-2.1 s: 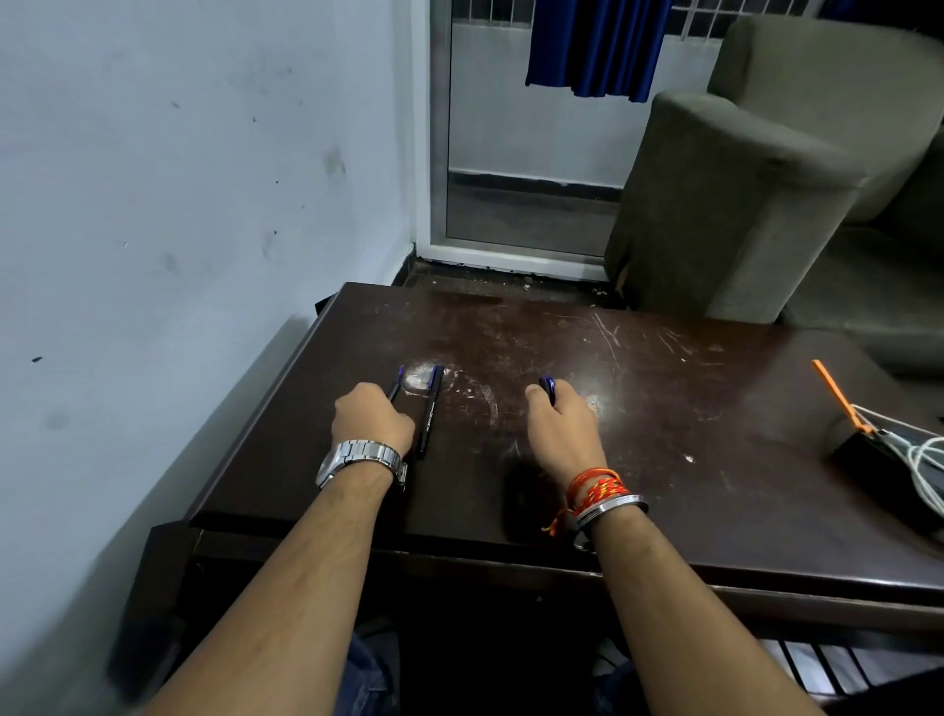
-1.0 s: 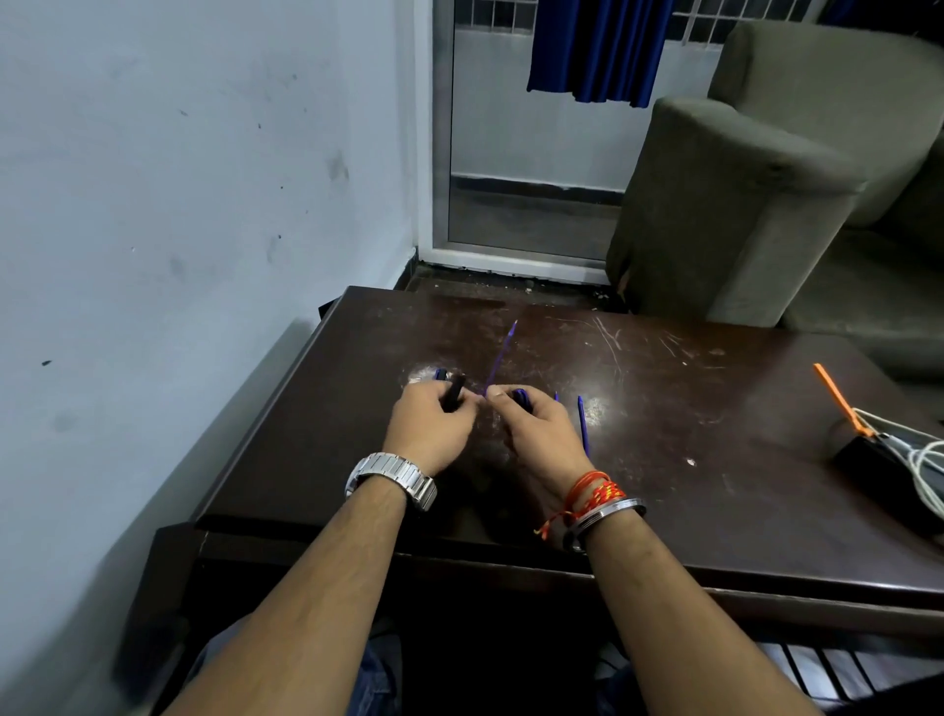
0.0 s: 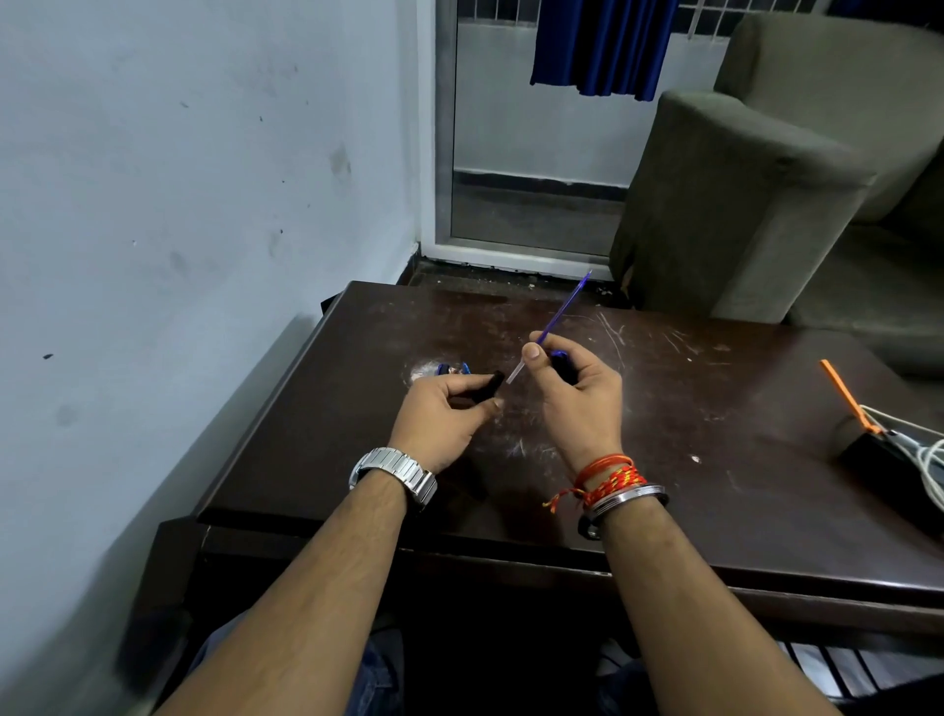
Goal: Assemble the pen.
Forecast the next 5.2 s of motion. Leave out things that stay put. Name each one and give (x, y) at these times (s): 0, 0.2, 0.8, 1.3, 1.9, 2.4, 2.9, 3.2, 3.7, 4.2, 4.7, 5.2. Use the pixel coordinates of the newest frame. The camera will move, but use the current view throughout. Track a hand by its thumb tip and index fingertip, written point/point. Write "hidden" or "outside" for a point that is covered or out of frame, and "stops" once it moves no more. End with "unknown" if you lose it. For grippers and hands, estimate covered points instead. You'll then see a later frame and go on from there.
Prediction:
black pen barrel: (485, 393) (489, 412) (488, 414) (490, 410) (481, 411) (482, 431) (484, 433) (482, 432) (476, 423) (479, 428) (486, 430) (490, 423)
blue ink refill: (549, 328) (549, 326) (510, 343) (509, 358) (506, 355) (504, 378) (507, 384) (508, 386) hidden hidden hidden hidden
black pen grip with blue tip: (465, 369) (465, 372) (472, 370) (478, 372) (509, 357) (536, 345) (528, 350) (527, 353) (510, 369) (510, 372) (510, 371) (497, 355)
black pen cap with blue end: (562, 365) (563, 364) (542, 377) (554, 367) (536, 380) (577, 356) (566, 358) (566, 357) (546, 371) stops
left hand: (504, 402)/(504, 378) (515, 417)/(510, 385) (507, 411)/(509, 381) (499, 403)/(516, 389) (490, 398)/(512, 400) (488, 423)/(508, 422) (494, 430)/(513, 427) (495, 431)/(512, 426) (491, 417)/(506, 408) (503, 416)/(514, 401) (516, 422)/(506, 396) (502, 409)/(499, 387)
right hand: (530, 344)/(532, 336) (530, 343)/(532, 331) (506, 358)/(502, 356) (530, 351)/(514, 355) (501, 375)/(499, 397) (551, 334)/(541, 326) (541, 338)/(531, 330) (540, 338)/(525, 330) (516, 351)/(505, 347) (515, 353)/(507, 351) (513, 352)/(508, 350) (492, 358)/(494, 347)

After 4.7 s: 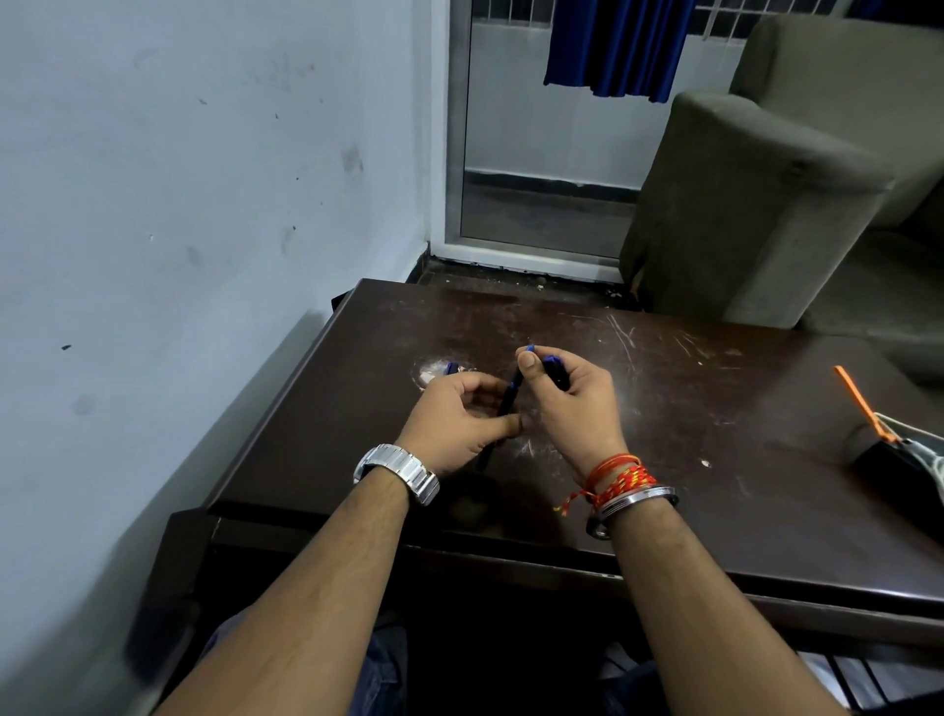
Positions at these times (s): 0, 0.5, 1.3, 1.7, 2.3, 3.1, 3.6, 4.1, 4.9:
black pen grip with blue tip: (521, 371) (509, 354) (515, 360) (515, 356) (514, 352) (516, 352) (518, 358) stops
left hand: (526, 422)/(516, 396) (512, 408)/(509, 386) (514, 416)/(513, 385) (512, 414)/(515, 383) (516, 409)/(517, 380) (522, 408)/(515, 376) (527, 414)/(513, 382) (516, 400)/(527, 379) (527, 403)/(519, 386)
right hand: (524, 351)/(519, 350) (503, 358)/(505, 346) (495, 372)/(514, 370) (498, 368)/(521, 361) (501, 366)/(507, 366) (503, 362)/(513, 365) (511, 349)/(505, 354) (516, 355)/(511, 346) (515, 348)/(522, 340)

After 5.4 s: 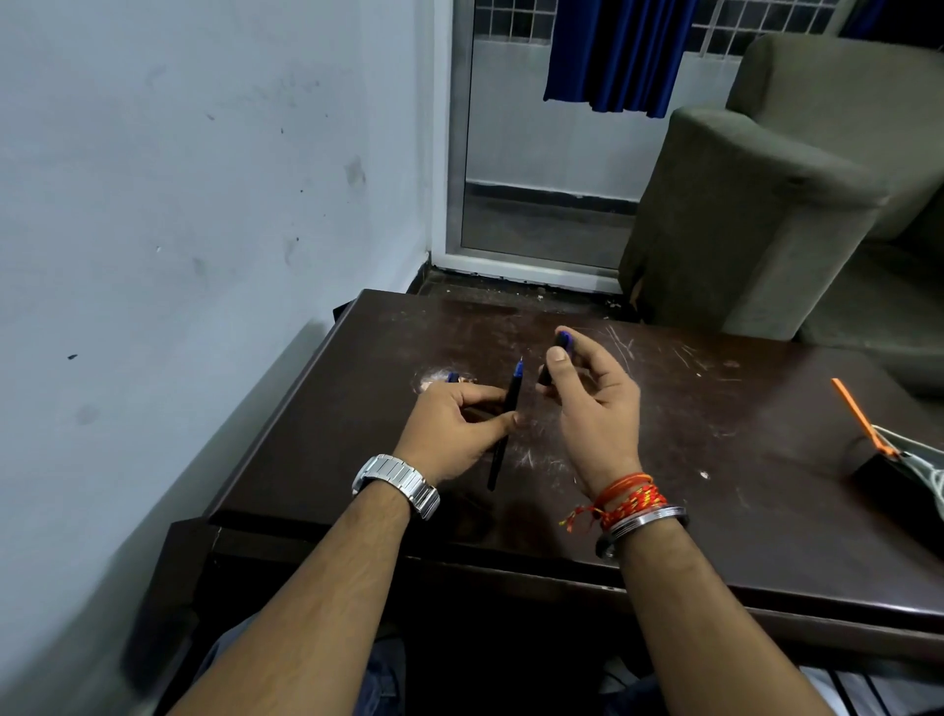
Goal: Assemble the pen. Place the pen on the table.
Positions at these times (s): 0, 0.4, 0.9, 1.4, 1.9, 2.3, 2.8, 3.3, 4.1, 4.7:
black pen barrel: (503, 443) (507, 448) (504, 446) (496, 435) (491, 437) (496, 446) (439, 410) (412, 414) (426, 416) (424, 416)
black pen cap with blue end: (555, 357) (552, 345) (546, 348) (520, 369) (514, 363) (515, 373) (442, 346) (421, 386) (433, 388) (431, 384)
left hand: (521, 417)/(518, 397) (528, 427)/(532, 409) (528, 430)/(529, 409) (517, 412)/(528, 394) (489, 411)/(501, 363) (496, 414)/(507, 384) (456, 375)/(441, 363) (415, 401)/(410, 399) (424, 434)/(416, 438) (431, 438)/(421, 435)
right hand: (554, 351)/(554, 330) (555, 345)/(560, 327) (550, 347)/(550, 328) (520, 365)/(525, 341) (488, 396)/(513, 325) (497, 398)/(508, 341) (491, 423)/(490, 392) (486, 429)/(489, 403) (489, 430)/(490, 421) (487, 434)/(490, 425)

